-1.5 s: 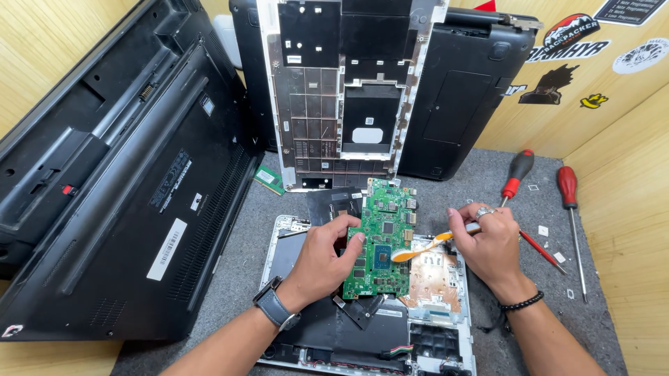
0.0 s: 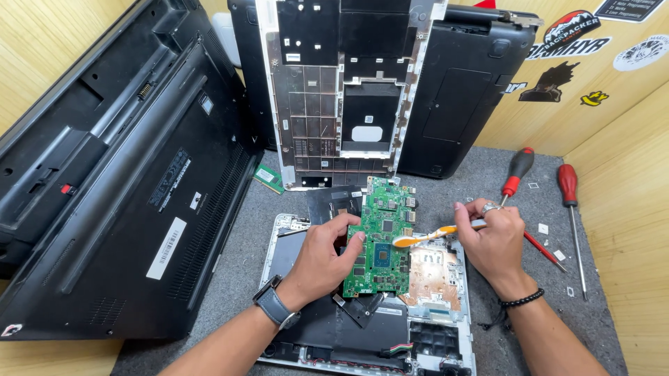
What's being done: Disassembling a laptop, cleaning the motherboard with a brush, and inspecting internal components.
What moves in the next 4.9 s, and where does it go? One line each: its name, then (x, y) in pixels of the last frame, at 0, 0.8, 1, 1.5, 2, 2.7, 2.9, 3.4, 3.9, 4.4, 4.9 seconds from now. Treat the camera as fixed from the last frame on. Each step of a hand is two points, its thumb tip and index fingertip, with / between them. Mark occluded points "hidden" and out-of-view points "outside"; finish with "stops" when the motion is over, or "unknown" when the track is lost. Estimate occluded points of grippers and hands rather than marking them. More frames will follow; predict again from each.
orange and white toothbrush: (446, 231) (423, 247) (442, 232) (442, 232) (441, 233) (434, 239) (429, 244) (429, 247) (426, 244) (427, 230) (413, 216)
left hand: (359, 233)/(363, 227) (360, 235)/(364, 224) (361, 237)/(364, 226) (361, 236)/(363, 227) (360, 237)/(363, 225) (361, 236)/(364, 224) (361, 238)/(363, 225) (360, 237)/(363, 225) (362, 240)/(363, 227) (354, 230)/(361, 223) (347, 223)/(358, 221)
right hand: (459, 206)/(465, 221) (432, 219)/(440, 234) (455, 206)/(461, 221) (455, 206)/(463, 222) (452, 207)/(460, 222) (443, 211)/(450, 228) (436, 216)/(444, 231) (435, 218)/(444, 233) (441, 213)/(446, 231) (430, 245)/(433, 221) (433, 220)/(422, 215)

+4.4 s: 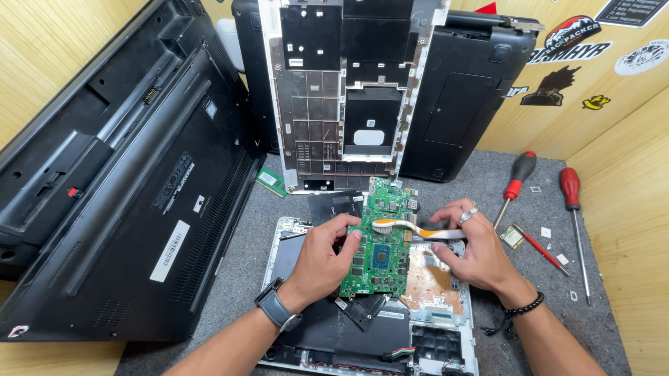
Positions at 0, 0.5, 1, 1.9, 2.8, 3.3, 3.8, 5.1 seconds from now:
orange and white toothbrush: (429, 233) (414, 219) (415, 228) (417, 227) (415, 231) (412, 235) (413, 236) (427, 220)
left hand: (355, 233)/(363, 226) (348, 226)/(359, 225) (350, 227)/(360, 225) (350, 229)/(358, 224) (352, 230)/(361, 224) (351, 228)/(362, 225) (353, 229)/(361, 225) (347, 222)/(360, 226)
right hand: (432, 248)/(434, 224) (434, 223)/(423, 218) (426, 233)/(426, 229) (431, 234)/(436, 232) (425, 234)/(434, 239) (421, 238)/(428, 245) (421, 238)/(430, 246) (438, 227)/(449, 234)

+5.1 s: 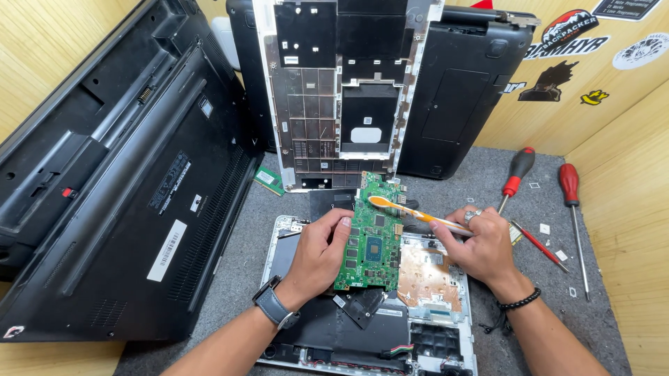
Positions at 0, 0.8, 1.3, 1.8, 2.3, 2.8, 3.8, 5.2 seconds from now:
orange and white toothbrush: (425, 217) (415, 242) (421, 227) (409, 255) (410, 243) (409, 242) (411, 262) (412, 259)
left hand: (345, 220)/(358, 224) (345, 221)/(358, 225) (350, 226)/(357, 223) (351, 231)/(357, 221) (352, 232)/(357, 219) (352, 232)/(357, 219) (348, 225)/(359, 221) (333, 214)/(348, 210)
right hand: (436, 225)/(447, 232) (425, 245)/(437, 247) (431, 231)/(444, 241) (419, 256)/(434, 256) (421, 245)/(436, 246) (418, 243)/(436, 242) (419, 258)/(438, 257) (423, 261)/(447, 264)

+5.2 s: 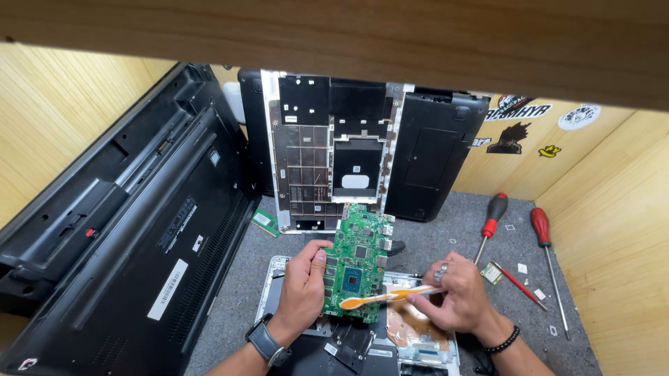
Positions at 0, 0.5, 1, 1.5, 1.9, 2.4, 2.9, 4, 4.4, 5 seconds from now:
green motherboard: (356, 263) (350, 258) (348, 257) (339, 248) (291, 213) (278, 202) stops
orange and white toothbrush: (397, 295) (399, 287) (411, 263) (417, 274) (444, 222) (433, 234) stops
small black metal bracket: (351, 346) (351, 346) (351, 346) (351, 346) (351, 346) (351, 346) (351, 346) (352, 360) (386, 281) (414, 265)
copper and black heat spreader sheet: (322, 249) (322, 249) (322, 249) (322, 249) (322, 249) (322, 249) (322, 249) (322, 249) (325, 256) (349, 256)
left hand: (323, 253)/(337, 248) (313, 250)/(327, 246) (310, 248)/(324, 244) (301, 245)/(314, 238) (253, 231)/(261, 218) (243, 213)/(251, 208) (290, 228)/(246, 187) (320, 276)/(308, 282) (329, 273)/(304, 282) (335, 290)/(327, 281)
right hand: (407, 296)/(430, 299) (409, 288)/(431, 292) (420, 269)/(432, 278) (421, 278)/(442, 283) (452, 239)/(457, 240) (452, 251)/(450, 239) (448, 249)/(451, 240) (363, 367)/(356, 331) (396, 288)/(409, 292) (430, 257)/(434, 246)

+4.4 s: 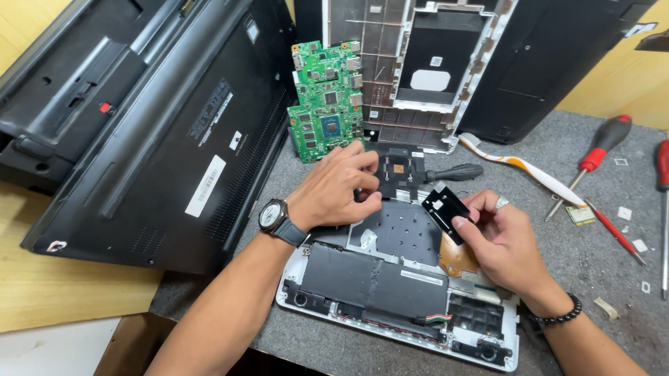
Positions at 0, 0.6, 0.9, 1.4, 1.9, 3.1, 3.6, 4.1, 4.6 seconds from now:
small black metal bracket: (447, 212) (486, 198) (474, 187) (472, 187) (479, 205) (425, 222) (435, 208) (453, 199) (431, 209)
copper and black heat spreader sheet: (396, 170) (421, 174) (423, 151) (423, 164) (420, 186) (410, 228) (420, 214) (414, 181) (417, 200)
left hand: (382, 194)/(353, 200) (387, 214)/(378, 203) (384, 192)/(400, 147) (384, 184)/(394, 166) (389, 187)/(394, 181) (406, 206)/(389, 212) (400, 195)/(403, 182) (395, 184)/(395, 158) (412, 206)/(414, 182)
right hand: (457, 222)/(472, 228) (509, 192)/(517, 179) (488, 204)/(507, 174) (480, 203)/(497, 178) (504, 215)/(497, 221) (473, 227)/(448, 230) (479, 224)/(460, 222) (478, 214)/(481, 205) (450, 227)/(464, 212)

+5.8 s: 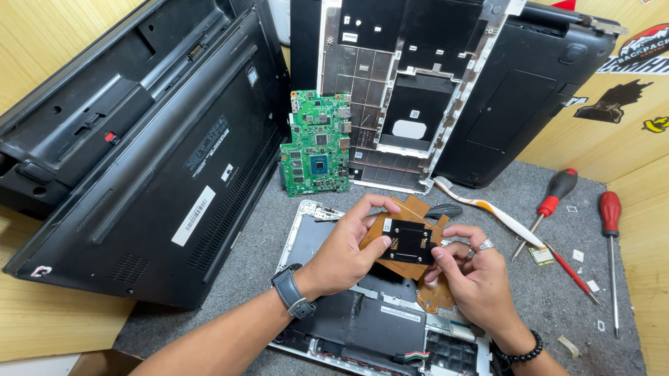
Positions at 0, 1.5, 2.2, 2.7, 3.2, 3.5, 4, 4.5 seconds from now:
small black metal bracket: (408, 242) (411, 242) (414, 253) (415, 258) (418, 260) stops
copper and black heat spreader sheet: (401, 239) (400, 246) (403, 267) stops
left hand: (391, 239)/(397, 215) (406, 264)/(402, 228) (410, 272)/(418, 231) (410, 279)/(416, 233) (410, 282)/(415, 230) (401, 275)/(416, 227) (397, 272)/(414, 224) (391, 267)/(413, 225)
right hand: (435, 252)/(441, 237) (428, 265)/(445, 233) (433, 254)/(439, 238) (427, 264)/(431, 230) (428, 263)/(429, 235) (427, 259)/(425, 234) (425, 260)/(421, 235) (429, 261)/(430, 232)

